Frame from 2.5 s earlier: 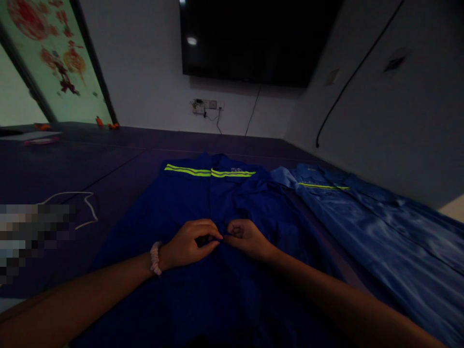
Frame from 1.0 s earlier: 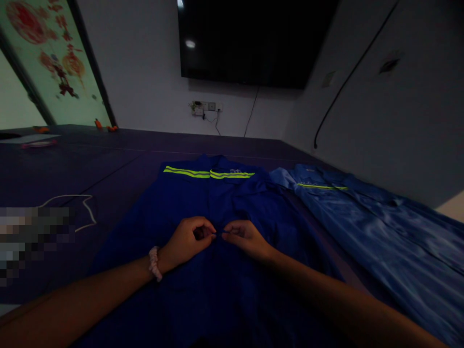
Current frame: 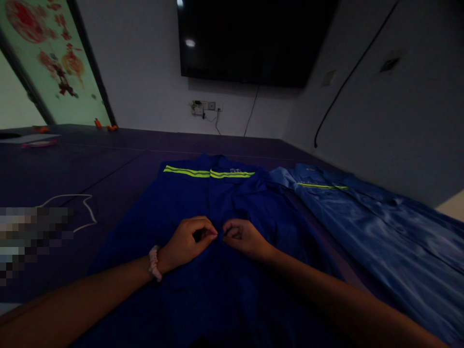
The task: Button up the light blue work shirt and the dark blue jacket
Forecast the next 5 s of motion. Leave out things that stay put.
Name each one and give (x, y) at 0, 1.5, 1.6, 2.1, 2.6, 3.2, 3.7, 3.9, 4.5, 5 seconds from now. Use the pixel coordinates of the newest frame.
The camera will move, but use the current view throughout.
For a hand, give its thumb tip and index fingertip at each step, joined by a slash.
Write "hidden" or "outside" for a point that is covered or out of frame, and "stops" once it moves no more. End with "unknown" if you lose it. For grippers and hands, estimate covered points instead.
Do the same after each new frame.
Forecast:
left hand: (216, 236)/(217, 238) (216, 238)/(219, 239) (216, 238)/(219, 238) (216, 238)/(218, 239) (219, 240)/(217, 239) (218, 241)/(219, 238) (216, 240)/(218, 237) (216, 241)/(220, 235) (214, 242)/(226, 231) (215, 243)/(222, 242)

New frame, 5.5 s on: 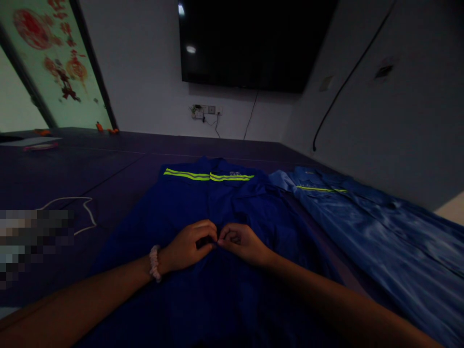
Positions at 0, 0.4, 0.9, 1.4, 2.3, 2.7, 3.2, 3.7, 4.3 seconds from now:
right hand: (217, 245)/(220, 243) (220, 244)/(220, 243) (222, 246)/(220, 242) (221, 245)/(219, 243) (223, 248)/(222, 254) (219, 241)/(220, 249) (219, 252)/(216, 251) (222, 249)/(221, 257) (220, 250)/(225, 257)

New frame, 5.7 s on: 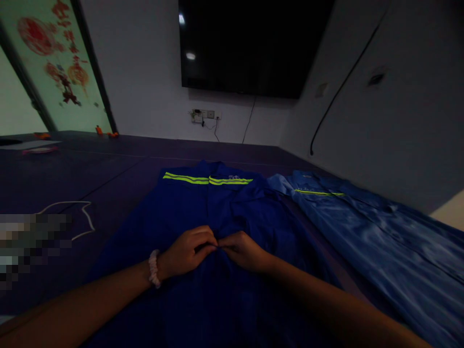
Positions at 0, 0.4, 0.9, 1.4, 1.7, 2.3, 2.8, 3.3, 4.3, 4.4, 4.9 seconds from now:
left hand: (215, 248)/(218, 250) (216, 257)/(221, 252) (213, 246)/(213, 247) (217, 264)/(217, 262) (227, 317)/(236, 288) (225, 282)/(229, 280) (212, 252)/(221, 246) (212, 254)/(217, 252) (212, 247)/(219, 246) (215, 246)/(216, 247) (218, 246)/(215, 248)
right hand: (221, 250)/(221, 261) (219, 250)/(218, 255) (237, 282)/(244, 274) (226, 248)/(229, 246) (224, 246)/(227, 243) (222, 249)/(226, 243) (219, 244)/(228, 245) (222, 235)/(225, 246) (220, 249)/(224, 247) (220, 247)/(227, 246) (219, 246)/(233, 245)

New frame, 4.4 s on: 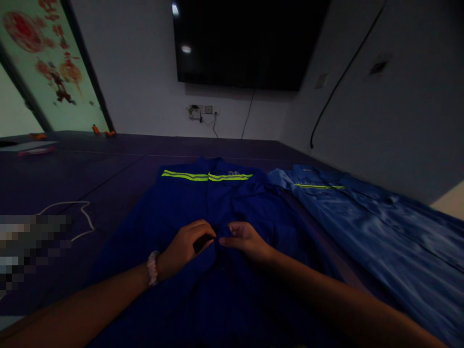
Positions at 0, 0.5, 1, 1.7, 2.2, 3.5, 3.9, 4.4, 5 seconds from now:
left hand: (215, 243)/(217, 243) (219, 242)/(216, 244) (215, 240)/(213, 244) (214, 241)/(210, 250) (216, 244)/(215, 247) (215, 245)/(223, 245) stops
right hand: (221, 243)/(227, 242) (220, 242)/(234, 241) (227, 229)/(229, 239) (220, 243)/(222, 243) (220, 243)/(223, 243) (219, 246)/(220, 244) (219, 247)/(220, 243) (219, 248)/(220, 243) (219, 251)/(222, 244)

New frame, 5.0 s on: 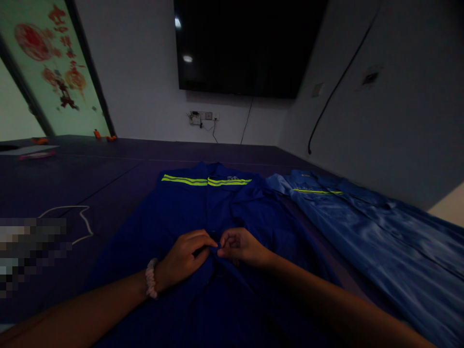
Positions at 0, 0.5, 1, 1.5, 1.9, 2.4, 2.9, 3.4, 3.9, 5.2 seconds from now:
left hand: (209, 248)/(219, 250) (211, 249)/(220, 249) (211, 250)/(222, 249) (209, 252)/(224, 249) (209, 253)/(221, 253) (208, 254)/(220, 253) (212, 258)/(215, 258) (213, 254)/(215, 255) (214, 254)/(214, 256) (207, 264)/(203, 266)
right hand: (218, 256)/(221, 250) (219, 245)/(222, 251) (218, 250)/(220, 250) (217, 253)/(220, 251) (218, 257)/(215, 244) (217, 257)/(215, 248) (219, 249)/(219, 252) (219, 250)/(216, 253) (219, 250)/(217, 256) (219, 256)/(219, 263)

